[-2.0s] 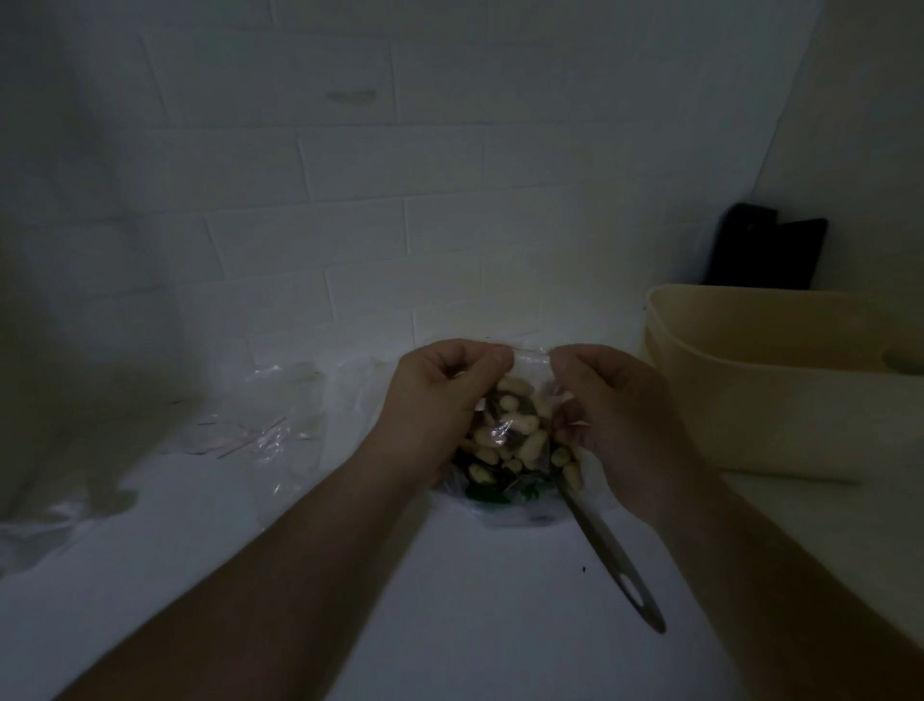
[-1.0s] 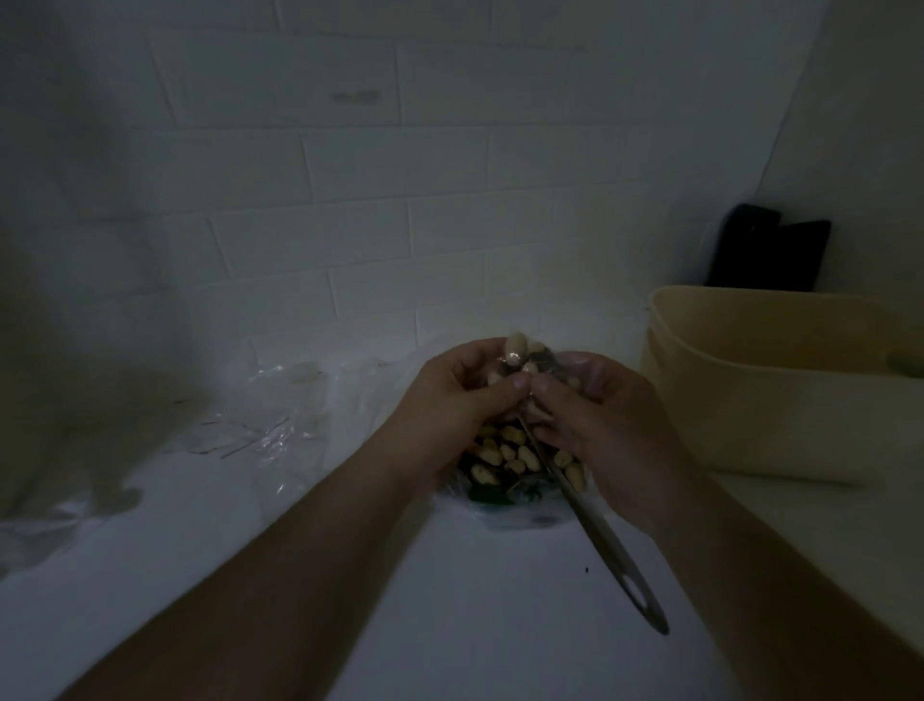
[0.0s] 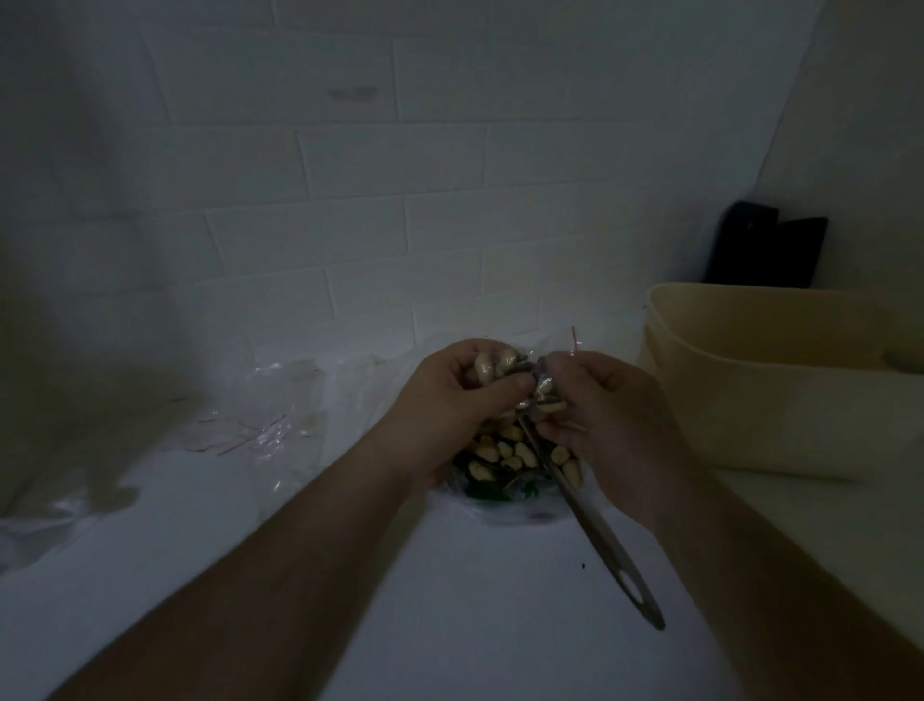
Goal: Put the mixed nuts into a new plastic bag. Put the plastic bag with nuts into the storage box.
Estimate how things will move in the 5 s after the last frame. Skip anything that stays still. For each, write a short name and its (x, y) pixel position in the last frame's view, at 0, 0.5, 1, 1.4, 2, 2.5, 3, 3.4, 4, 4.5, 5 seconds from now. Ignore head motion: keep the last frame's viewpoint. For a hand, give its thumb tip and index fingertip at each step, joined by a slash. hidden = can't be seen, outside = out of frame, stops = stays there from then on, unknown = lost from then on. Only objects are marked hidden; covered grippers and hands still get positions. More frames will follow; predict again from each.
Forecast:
small clear zip bag of nuts: (527, 376) (531, 382) (540, 377) (534, 385) (527, 397) (535, 404) (560, 389) (695, 299) (827, 344) (792, 389) (722, 395)
beige plastic storage box: (790, 376) (790, 376) (790, 376) (790, 376) (790, 376) (790, 376) (790, 376) (790, 376) (788, 403) (803, 415) (817, 409)
left hand: (526, 384)/(521, 370) (518, 361)/(500, 381) (532, 381)/(530, 389) (534, 364)/(520, 395) (511, 344)/(527, 375) (521, 361)/(514, 343) (555, 322)/(541, 368) (644, 210)/(655, 288) (689, 329)/(700, 282) (699, 350)/(699, 285) (694, 346)/(692, 279)
right hand: (551, 360)/(532, 368) (524, 392)/(520, 375) (532, 400)/(533, 356) (541, 381)/(534, 377) (536, 391)/(527, 384) (542, 372)/(521, 374) (572, 348)/(546, 368) (700, 285)/(696, 281) (826, 328)/(831, 322) (801, 369)/(789, 353) (732, 416)/(726, 404)

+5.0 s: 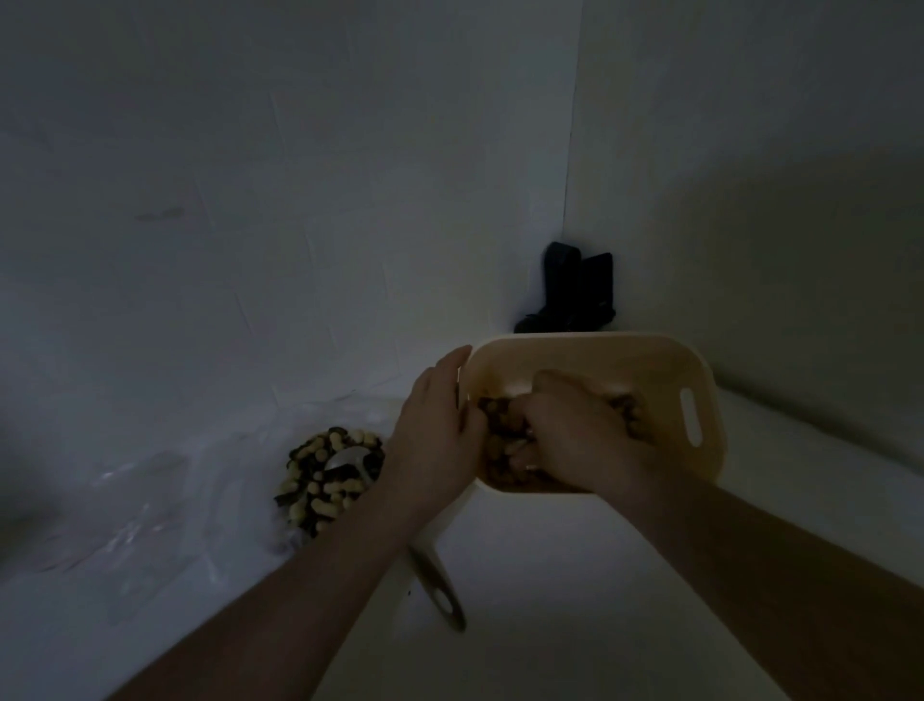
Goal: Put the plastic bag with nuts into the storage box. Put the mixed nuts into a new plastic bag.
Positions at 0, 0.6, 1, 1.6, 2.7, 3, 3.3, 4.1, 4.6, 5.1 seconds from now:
small clear zip bag with red seal: hidden hidden hidden hidden (327, 403) (318, 442) (319, 450) (330, 449) (328, 453) (323, 476)
beige plastic storage box: (592, 419) (565, 390) (561, 384) (539, 403) stops
left hand: (468, 398)/(463, 344) (454, 367)/(450, 330) (468, 411)/(469, 387) (133, 529)/(117, 508) (286, 401)/(267, 390) (307, 427)/(285, 406) (316, 451)/(305, 442) (317, 441)/(314, 434) (323, 450)/(329, 442) (357, 504)/(337, 412)
right hand: (517, 443)/(512, 433) (496, 415)/(510, 445) (501, 406)/(499, 405) (314, 485)/(301, 479) (380, 428)/(371, 414) (316, 456)/(316, 442) (302, 471)/(300, 460) (347, 433)/(333, 445) (335, 457)/(311, 451) (330, 453)/(315, 452)

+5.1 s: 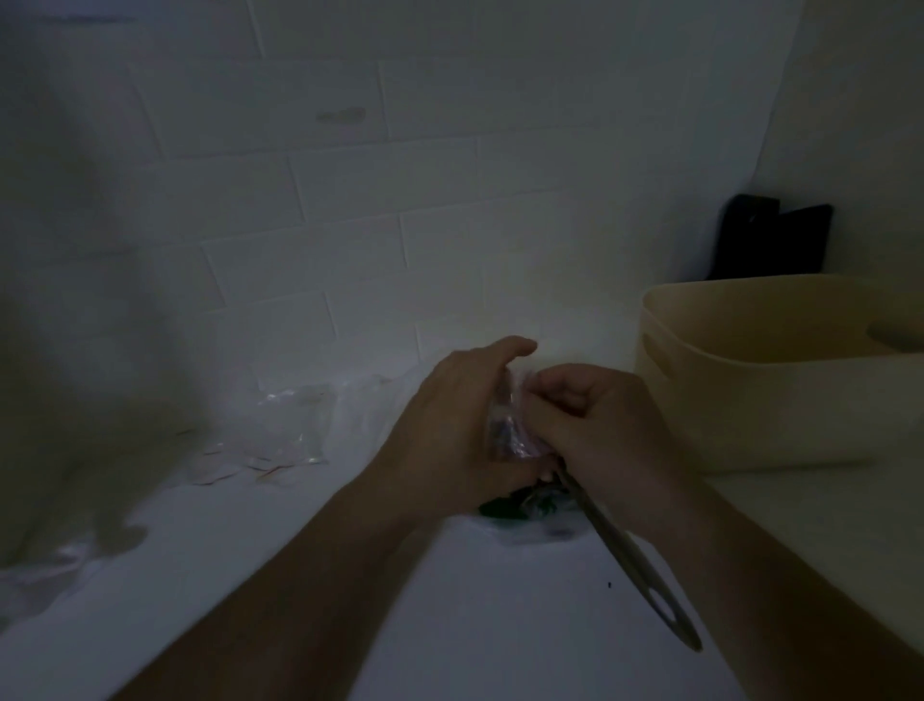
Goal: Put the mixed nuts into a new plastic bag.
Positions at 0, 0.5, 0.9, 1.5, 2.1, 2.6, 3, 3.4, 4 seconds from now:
small clear zip bag with red seal: (513, 422) (515, 421) (511, 428) (496, 398) (463, 392) (453, 390) (467, 418) stops
long-handled metal spoon: (603, 528) (603, 528) (603, 528) (603, 528) (611, 418) (618, 333) (601, 332) (592, 340) (603, 342)
left hand: (550, 463)/(531, 348) (540, 455)/(522, 333) (545, 469)/(540, 386) (526, 427)/(508, 351) (495, 407)/(481, 365) (490, 397)/(480, 366) (497, 447)/(494, 423) (496, 443)/(491, 423) (493, 428)/(488, 415)
right hand: (523, 395)/(512, 389) (541, 402)/(540, 396) (530, 419)/(534, 432) (543, 392)/(544, 406) (551, 424)/(525, 419) (601, 336)/(592, 363) (597, 333)/(607, 365) (573, 349)/(593, 390) (587, 344)/(583, 369)

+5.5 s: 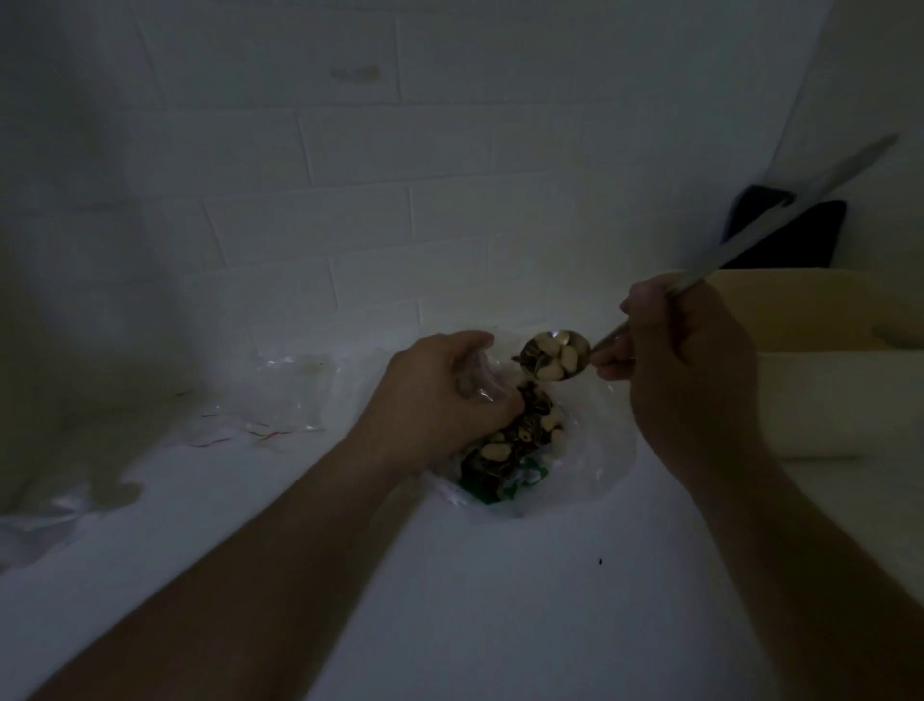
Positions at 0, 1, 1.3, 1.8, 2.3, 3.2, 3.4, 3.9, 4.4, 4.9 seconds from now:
small clear zip bag with red seal: (488, 380) (487, 378) (479, 377) (454, 391) (473, 396) (482, 400) (484, 395) (477, 405) (481, 381) (493, 387)
long-handled metal spoon: (679, 285) (597, 365) (647, 323) (579, 348) (568, 335) (619, 341) (617, 339) (602, 338) (672, 305) (669, 294)
left hand: (522, 403)/(494, 334) (526, 395)/(499, 364) (509, 384)/(483, 357) (482, 363)/(460, 363) (497, 365)/(482, 364) (504, 361)/(504, 370) (497, 350)/(500, 373) (502, 371)/(505, 381) (520, 395)/(490, 341) (529, 406)/(493, 319)
right hand: (647, 281)/(625, 305) (560, 344)/(555, 355) (596, 318)/(576, 334) (568, 360)/(555, 364) (565, 343)/(570, 366) (594, 345)/(573, 366) (597, 334)/(575, 373) (576, 344)/(559, 377) (644, 305)/(623, 333) (624, 296)/(608, 321)

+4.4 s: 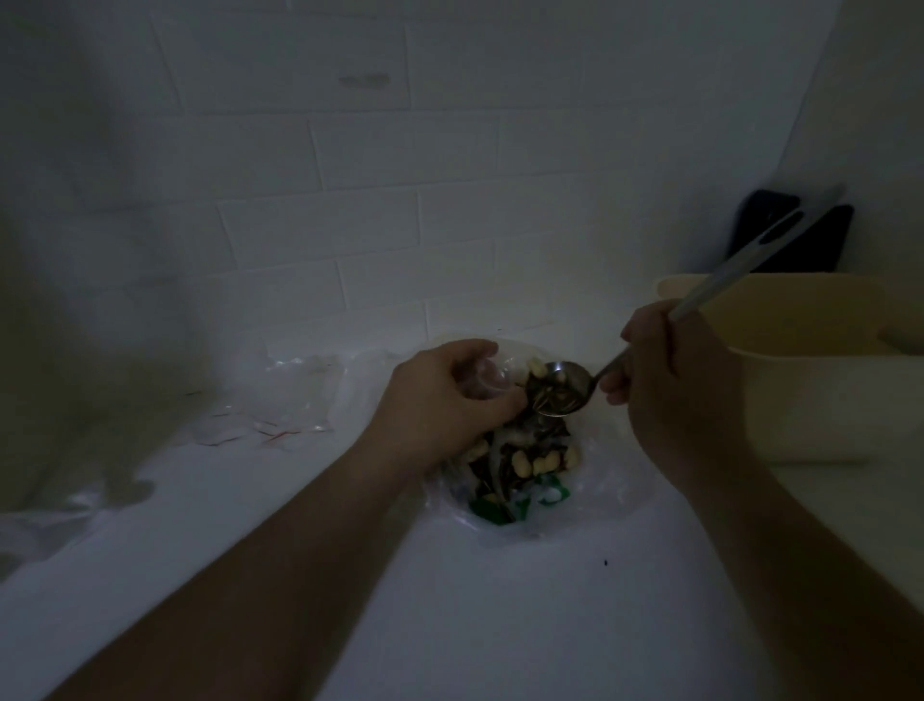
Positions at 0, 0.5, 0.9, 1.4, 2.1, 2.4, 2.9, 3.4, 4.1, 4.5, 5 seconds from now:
small clear zip bag with red seal: (488, 383) (499, 389) (507, 386) (503, 384) (488, 378) (476, 373) (473, 383) (484, 374) (479, 376) (482, 374) (477, 368)
long-handled metal spoon: (679, 309) (675, 299) (623, 319) (607, 350) (661, 330) (663, 316) (611, 337) (588, 356) (613, 337) (570, 348) (638, 335)
left hand: (526, 397)/(496, 344) (535, 408)/(500, 321) (542, 404)/(494, 304) (533, 393)/(477, 297) (526, 369)/(455, 287) (498, 345)/(425, 273) (501, 357)/(445, 288) (509, 370)/(469, 308) (501, 363)/(461, 312) (503, 364)/(462, 315) (491, 352)/(449, 307)
right hand: (650, 308)/(629, 337) (631, 300)/(614, 324) (583, 323)/(575, 330) (569, 338)/(563, 341) (613, 311)/(583, 318) (627, 320)/(600, 341) (596, 337)/(591, 354) (592, 386)/(570, 363) (585, 340)/(579, 372) (547, 353)/(538, 376) (622, 326)/(594, 363)

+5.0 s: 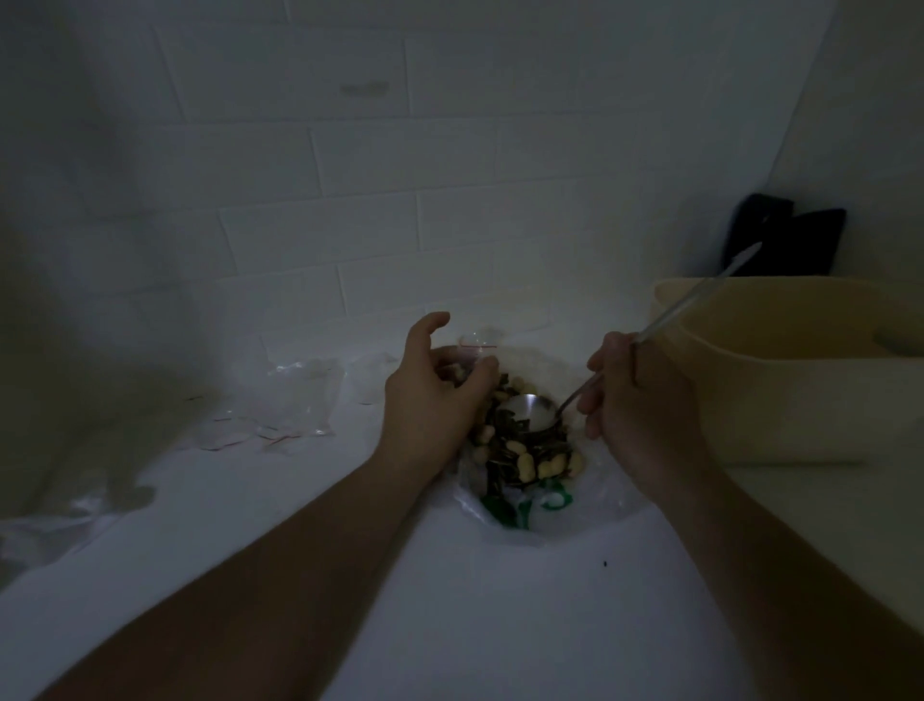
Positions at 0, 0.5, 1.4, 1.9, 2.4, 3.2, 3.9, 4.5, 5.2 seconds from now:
small clear zip bag with red seal: (476, 371) (489, 378) (449, 368) (500, 383) (533, 377) (535, 398) (535, 390) (521, 389) (548, 380)
long-handled metal spoon: (635, 338) (686, 312) (584, 418) (597, 501) stops
left hand: (491, 356)/(449, 311) (524, 386)/(477, 313) (439, 326)/(419, 293) (505, 342)/(479, 274) (523, 330)/(494, 287) (531, 377)/(537, 373) (513, 351)/(518, 360) (495, 347)/(510, 363) (526, 369)/(541, 346)
right hand: (619, 330)/(592, 366) (649, 296)/(621, 313) (554, 392)/(528, 392) (562, 379)/(534, 369) (529, 378)/(524, 348) (555, 359)/(554, 356) (562, 351)/(560, 354) (564, 358)/(558, 360) (566, 345)/(547, 335)

